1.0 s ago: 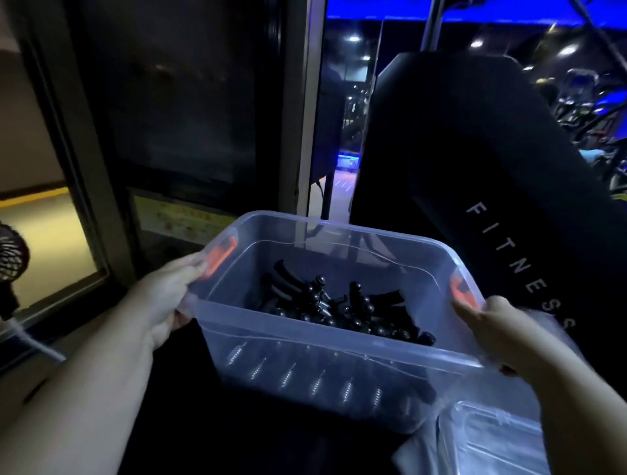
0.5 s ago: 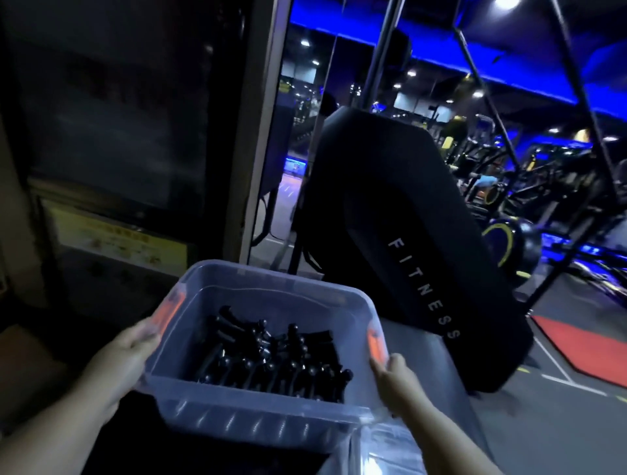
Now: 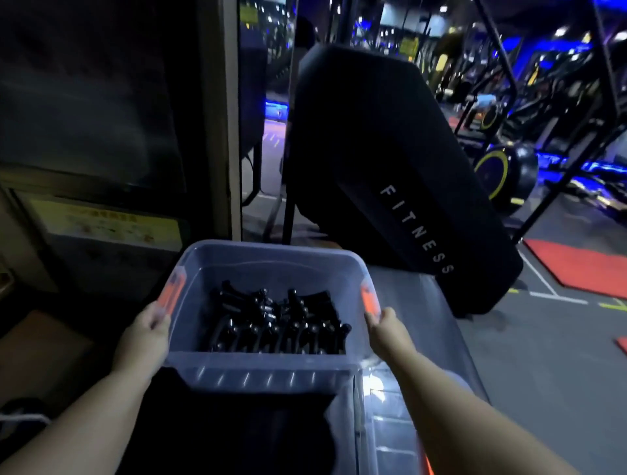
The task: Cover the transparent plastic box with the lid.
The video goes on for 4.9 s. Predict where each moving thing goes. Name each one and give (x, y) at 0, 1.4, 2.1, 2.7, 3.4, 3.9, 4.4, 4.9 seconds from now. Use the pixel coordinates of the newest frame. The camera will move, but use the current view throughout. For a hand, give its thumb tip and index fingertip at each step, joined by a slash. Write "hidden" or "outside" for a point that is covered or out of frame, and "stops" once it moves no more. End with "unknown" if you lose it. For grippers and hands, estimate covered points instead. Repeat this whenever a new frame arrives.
transparent lid with orange handle: (404, 431) (404, 431) outside (537, 347) (369, 232) (284, 277) (271, 288) (274, 290)
left hand: (165, 314)/(164, 305) (404, 442)/(396, 381) (399, 444)/(373, 439) (446, 305)/(437, 298) (301, 247)/(290, 247) (178, 291)/(154, 309) (165, 318)/(139, 329) (172, 308)/(142, 331)
right hand: (369, 314)/(376, 323) (422, 377)/(440, 387) outside (553, 369)/(580, 374) (440, 293)/(448, 307) (383, 286)/(396, 289) (372, 286)/(376, 288) (366, 287)/(371, 289)

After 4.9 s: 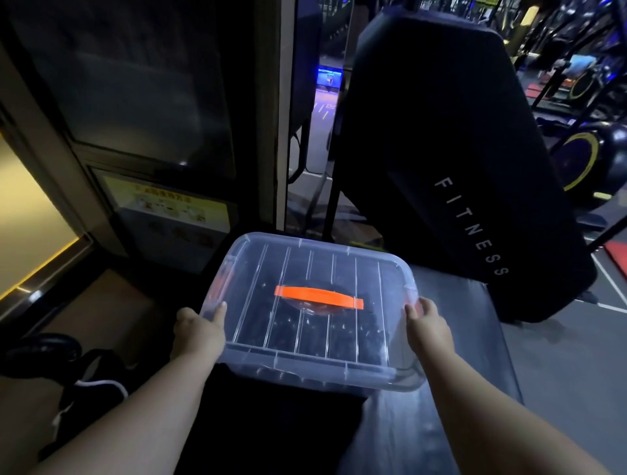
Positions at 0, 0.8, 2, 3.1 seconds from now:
transparent plastic box with orange latches: (310, 328) (310, 328) (315, 327) (422, 341)
transparent lid with orange handle: (315, 306) (314, 303) (315, 305) (434, 322)
left hand: (220, 304)/(194, 321) (222, 287)/(202, 299) (222, 288)/(204, 294) (334, 286)/(319, 294)
right hand: (410, 302)/(414, 302) (410, 300)/(415, 304) (408, 303)/(417, 316) (520, 326)/(522, 349)

